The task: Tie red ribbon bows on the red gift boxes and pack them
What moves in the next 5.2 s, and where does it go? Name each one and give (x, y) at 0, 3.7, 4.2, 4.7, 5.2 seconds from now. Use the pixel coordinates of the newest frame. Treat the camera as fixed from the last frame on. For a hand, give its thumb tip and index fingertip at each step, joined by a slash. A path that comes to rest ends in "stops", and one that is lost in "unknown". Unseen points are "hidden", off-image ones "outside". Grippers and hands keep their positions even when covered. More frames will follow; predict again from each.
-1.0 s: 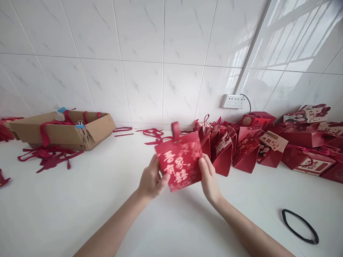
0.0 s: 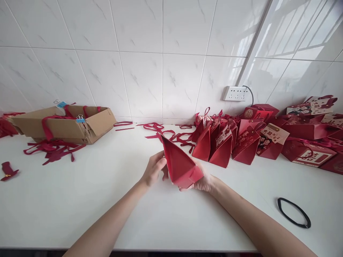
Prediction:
gift box with cartoon bride and groom: (272, 141) (272, 141) (272, 138) (268, 161) outside
left hand: (169, 158)/(168, 166) (168, 158)/(163, 162) (168, 157)/(165, 164) (168, 156)/(166, 164) (172, 219)/(177, 209)
right hand: (183, 158)/(175, 168) outside (274, 141)/(282, 140) unknown

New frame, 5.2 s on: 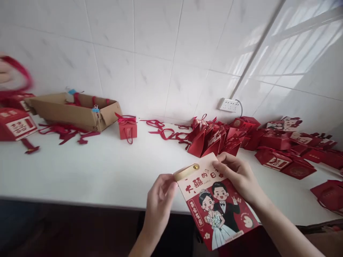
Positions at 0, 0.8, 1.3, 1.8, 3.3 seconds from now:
gift box with cartoon bride and groom: (217, 203) outside outside outside hidden
left hand: (178, 182)/(179, 180) (172, 185)/(170, 194) (207, 205)/(201, 205) (185, 187)/(180, 193) (231, 222)/(213, 234)
right hand: (212, 160)/(216, 170) (200, 196)/(205, 203) unknown

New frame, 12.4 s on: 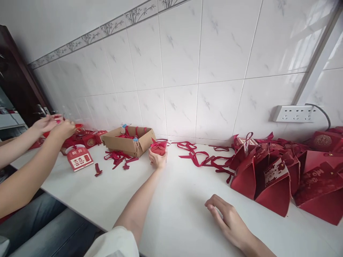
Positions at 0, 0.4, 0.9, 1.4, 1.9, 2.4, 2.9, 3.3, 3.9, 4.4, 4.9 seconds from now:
small red gift box with ribbon bow and cord handle: (159, 150) (189, 173) (223, 175) (219, 184) (219, 181) (220, 180) (220, 181) (221, 180) (224, 181) (219, 180) (219, 180)
left hand: (166, 152)/(150, 148) (174, 168)/(185, 152) (203, 160)/(201, 153) (218, 181)/(207, 161) (211, 175)/(202, 169) (211, 173)/(206, 176) (212, 173)/(207, 176) (212, 175)/(207, 177) (215, 183)/(215, 179) (211, 173)/(204, 179) (207, 173)/(204, 177)
right hand: (210, 203)/(208, 212) (228, 177)/(215, 186) (240, 175)/(233, 169) (228, 184)/(231, 180) (230, 179)/(233, 187) (228, 182)/(228, 177) (230, 178)/(232, 188) (238, 173)/(233, 186) (234, 175)/(231, 183) (230, 177)/(228, 181) (233, 177)/(229, 179)

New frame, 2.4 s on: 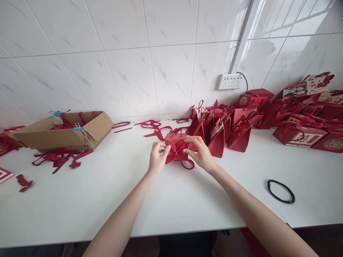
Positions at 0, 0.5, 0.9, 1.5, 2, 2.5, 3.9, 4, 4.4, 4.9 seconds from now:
small red gift box with ribbon bow and cord handle: (176, 148) (177, 149) (177, 149) (180, 149) (177, 149) (176, 149) (172, 147) (172, 147) (171, 149) (201, 169)
left hand: (170, 145)/(167, 149) (170, 145)/(167, 149) (171, 147)/(168, 150) (174, 152)/(174, 149) (170, 146)/(166, 152) (167, 146)/(165, 151) unknown
right hand: (184, 148)/(184, 144) (185, 144)/(188, 152) (190, 139)/(188, 150) (188, 141)/(187, 148) (186, 143)/(185, 147) (187, 143)/(186, 146) (179, 156)/(183, 159) (178, 159)/(182, 162) (186, 157)/(190, 140) (206, 179)/(223, 151)

